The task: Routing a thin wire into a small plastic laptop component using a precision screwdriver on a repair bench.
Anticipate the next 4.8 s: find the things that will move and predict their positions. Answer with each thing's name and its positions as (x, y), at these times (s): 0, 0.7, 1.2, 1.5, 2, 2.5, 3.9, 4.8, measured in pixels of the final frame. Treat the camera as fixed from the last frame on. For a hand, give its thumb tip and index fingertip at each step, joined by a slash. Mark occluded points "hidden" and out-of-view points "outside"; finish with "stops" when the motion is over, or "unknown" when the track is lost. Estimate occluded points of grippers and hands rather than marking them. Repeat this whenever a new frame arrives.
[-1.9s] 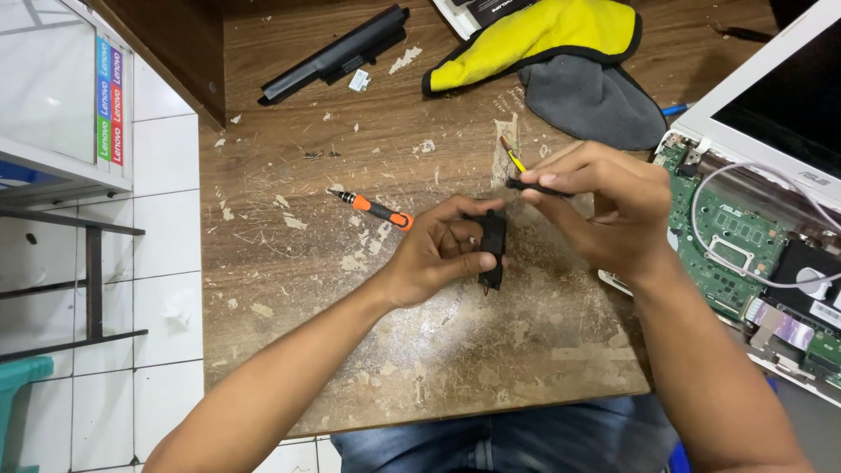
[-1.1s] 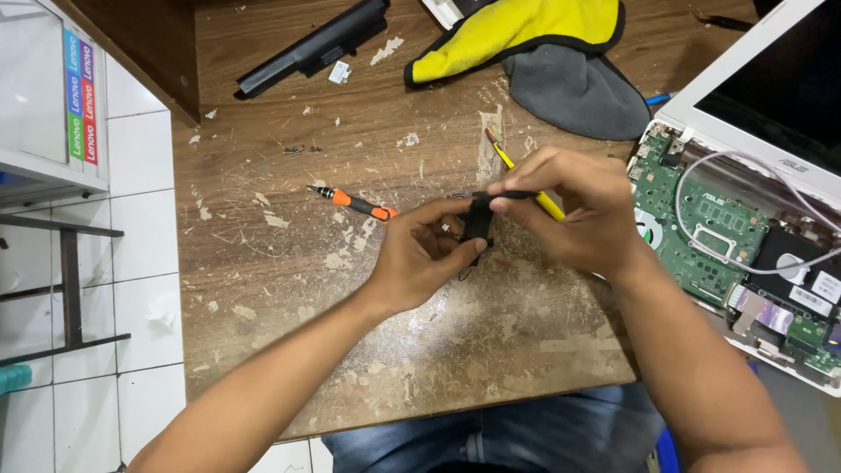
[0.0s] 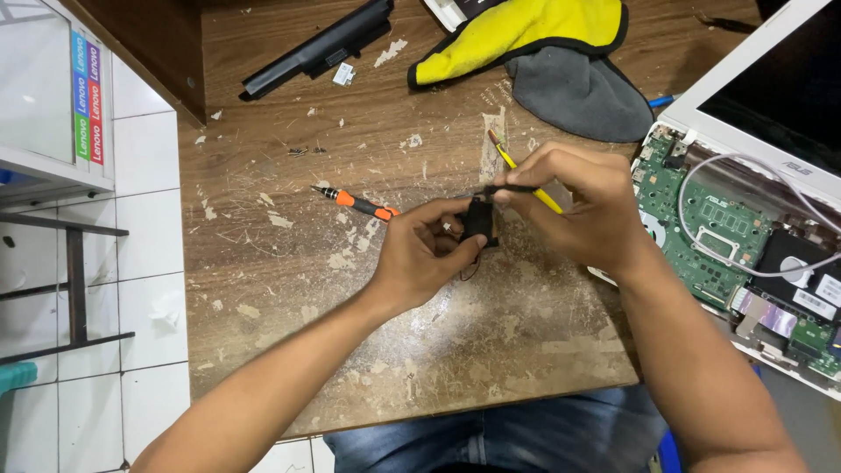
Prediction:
black plastic laptop speaker module: (478, 229) (469, 225) (468, 215) (473, 218) (471, 221) (473, 218) (470, 220) (454, 222)
small black brush tool: (514, 188) (517, 183) (524, 179) (520, 170) (515, 203) (515, 192) (522, 184) (500, 209)
left hand: (480, 245)/(475, 203) (471, 234)/(470, 211) (469, 225)/(469, 199) (471, 232)/(472, 201) (475, 236)/(475, 207) (476, 235)/(474, 206) (473, 232)/(472, 207) (473, 225)/(465, 219)
right hand: (488, 192)/(501, 193) (494, 185)/(511, 188) (504, 187)/(524, 178) (498, 176)/(516, 174) (495, 202)/(507, 199) (492, 196)/(504, 194) (502, 189)/(513, 181) (485, 208)/(489, 213)

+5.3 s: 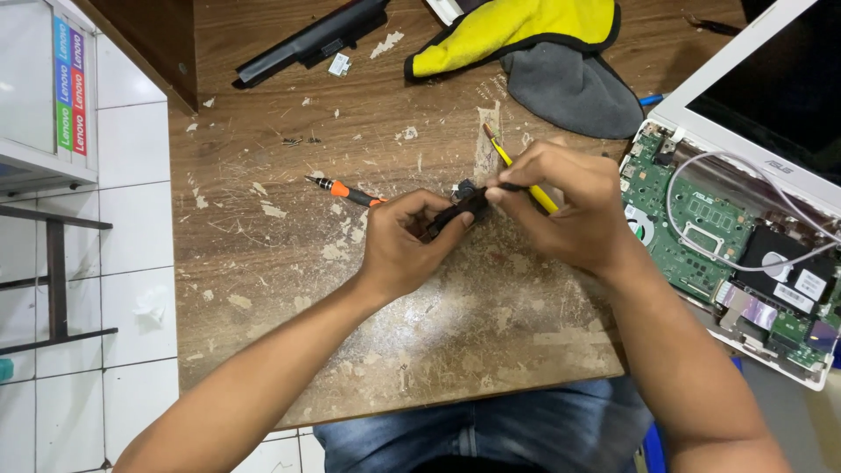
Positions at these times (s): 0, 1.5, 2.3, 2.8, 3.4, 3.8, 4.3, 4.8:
small black brush tool: (509, 187) (515, 169) (509, 171) (513, 188) (524, 170) (513, 185) (495, 199) (514, 190)
left hand: (471, 217)/(460, 216) (469, 214)/(465, 197) (464, 217)/(459, 192) (472, 218)/(461, 210) (470, 223)/(463, 220) stops
right hand: (487, 188)/(495, 191) (498, 172)/(514, 168) (491, 178)/(500, 166) (486, 185)/(497, 183) (503, 168)/(516, 172) (489, 189)/(504, 184) (478, 203)/(492, 202) (490, 199)/(505, 192)

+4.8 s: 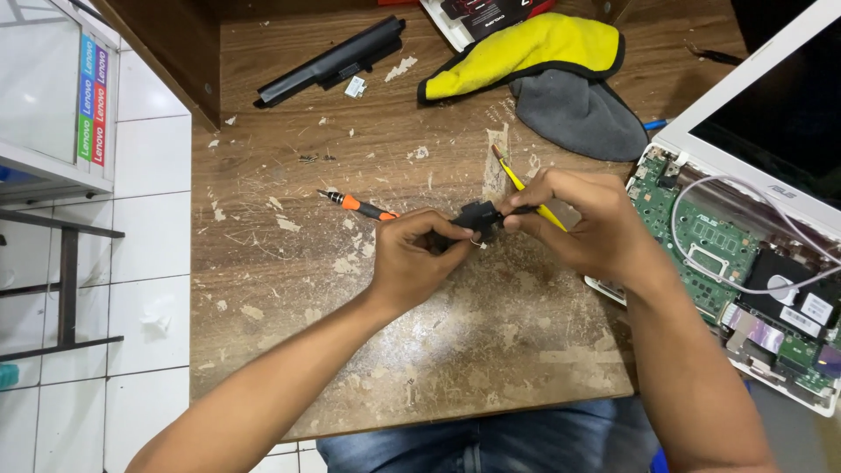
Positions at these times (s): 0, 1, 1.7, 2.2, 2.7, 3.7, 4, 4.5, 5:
small black brush tool: (522, 210) (533, 196) (521, 211) (526, 207) (538, 199) (529, 199) (518, 205) (526, 195) (529, 193)
left hand: (474, 240)/(469, 240) (473, 244)/(470, 245) (469, 238)/(469, 235) (474, 237)/(471, 232) (480, 247)/(475, 233) (475, 214)/(482, 228) (461, 208)/(474, 227) (459, 210)/(471, 233) (476, 228)/(472, 232)
right hand: (499, 218)/(513, 212) (510, 202)/(529, 203) (499, 217)/(512, 215) (505, 214)/(521, 213) (512, 203)/(529, 200) (507, 201)/(523, 196) (498, 206)/(511, 207) (507, 193)/(518, 196) (506, 198)/(521, 190)

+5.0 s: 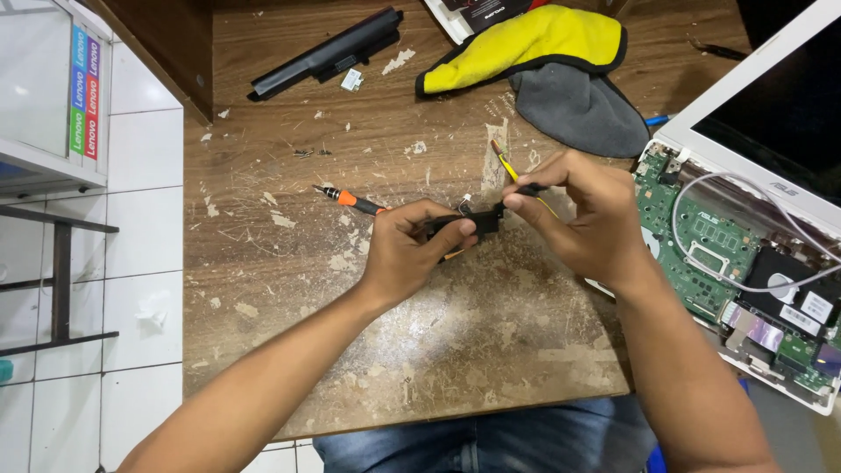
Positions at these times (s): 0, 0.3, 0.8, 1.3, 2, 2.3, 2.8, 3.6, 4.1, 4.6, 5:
small black brush tool: (528, 191) (525, 198) (523, 207) (507, 228) (523, 206) (536, 183) (530, 196) (506, 220) (503, 217) (504, 212) (501, 207)
left hand: (474, 226)/(470, 230) (483, 237)/(473, 225) (483, 245)/(474, 236) (485, 246)/(477, 234) (484, 239)/(473, 226) (477, 232)/(466, 224) (482, 233)/(470, 224) (477, 231)/(468, 223) (482, 239)/(472, 225) stops
right hand: (505, 196)/(520, 187) (503, 208)/(518, 196) (494, 215)/(506, 207) (489, 229)/(498, 225) (496, 210)/(509, 205) (514, 191)/(524, 188) (507, 196)/(522, 190) (485, 221)/(496, 219) (480, 217)/(491, 214) (484, 218)/(493, 212) (486, 211)/(496, 207)

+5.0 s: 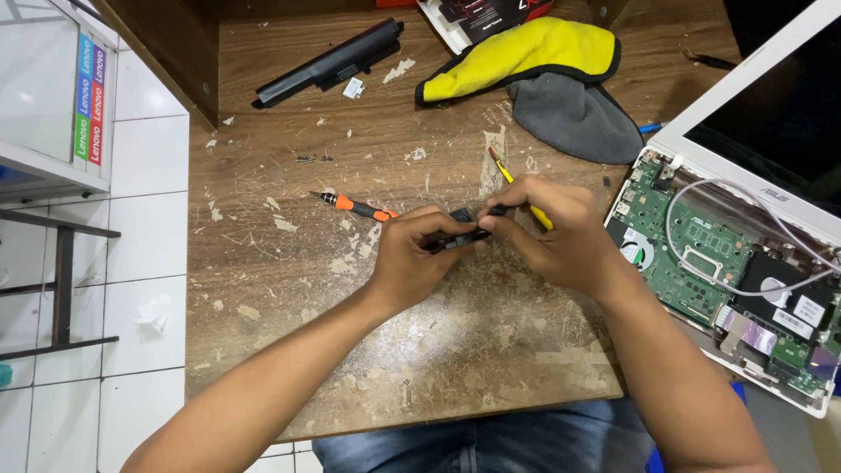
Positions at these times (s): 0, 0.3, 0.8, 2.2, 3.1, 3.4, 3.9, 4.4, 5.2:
black plastic laptop speaker module: (457, 239) (463, 239) (459, 242) (464, 250) stops
small black brush tool: (498, 210) (509, 202) (497, 214) (486, 227) (491, 229) (500, 218) (484, 234) (496, 225) (503, 225)
left hand: (480, 246)/(473, 229) (481, 246)/(473, 228) (481, 245)/(474, 229) (491, 260)/(482, 249) (493, 262)/(479, 256) (497, 261)/(487, 254) (493, 261)/(478, 255) (494, 260)/(482, 254) (493, 260)/(484, 248)
right hand: (484, 214)/(493, 210) (487, 208)/(501, 202) (481, 218)/(491, 212) (471, 236)/(476, 231) (472, 233)/(480, 231) (480, 224)/(489, 223) (470, 236)/(475, 235) (480, 234)/(482, 235) (483, 236)/(493, 232)

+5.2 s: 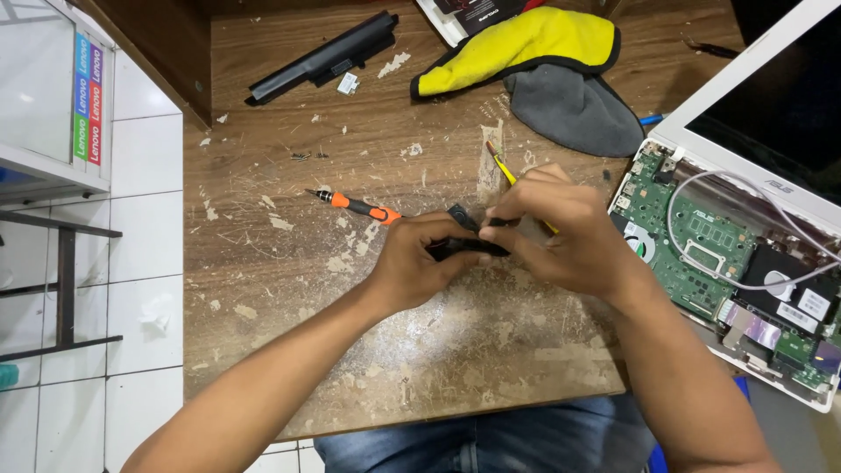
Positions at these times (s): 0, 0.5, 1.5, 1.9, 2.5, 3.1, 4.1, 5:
black plastic laptop speaker module: (467, 247) (465, 243) (456, 227) (465, 234) (457, 244) (454, 250) (452, 245) (455, 243)
left hand: (490, 257)/(480, 245) (488, 255)/(479, 242) (475, 242)/(457, 224) (476, 249)/(468, 230) (485, 254)/(478, 239) (476, 256)/(468, 245) (475, 247)/(467, 241) (475, 248)/(469, 236)
right hand: (479, 234)/(488, 229) (472, 231)/(485, 226) (476, 223)/(490, 216) (478, 229)/(498, 223) (482, 230)/(501, 221) (486, 229)/(503, 223) (493, 231)/(497, 223) (491, 210)/(503, 209)

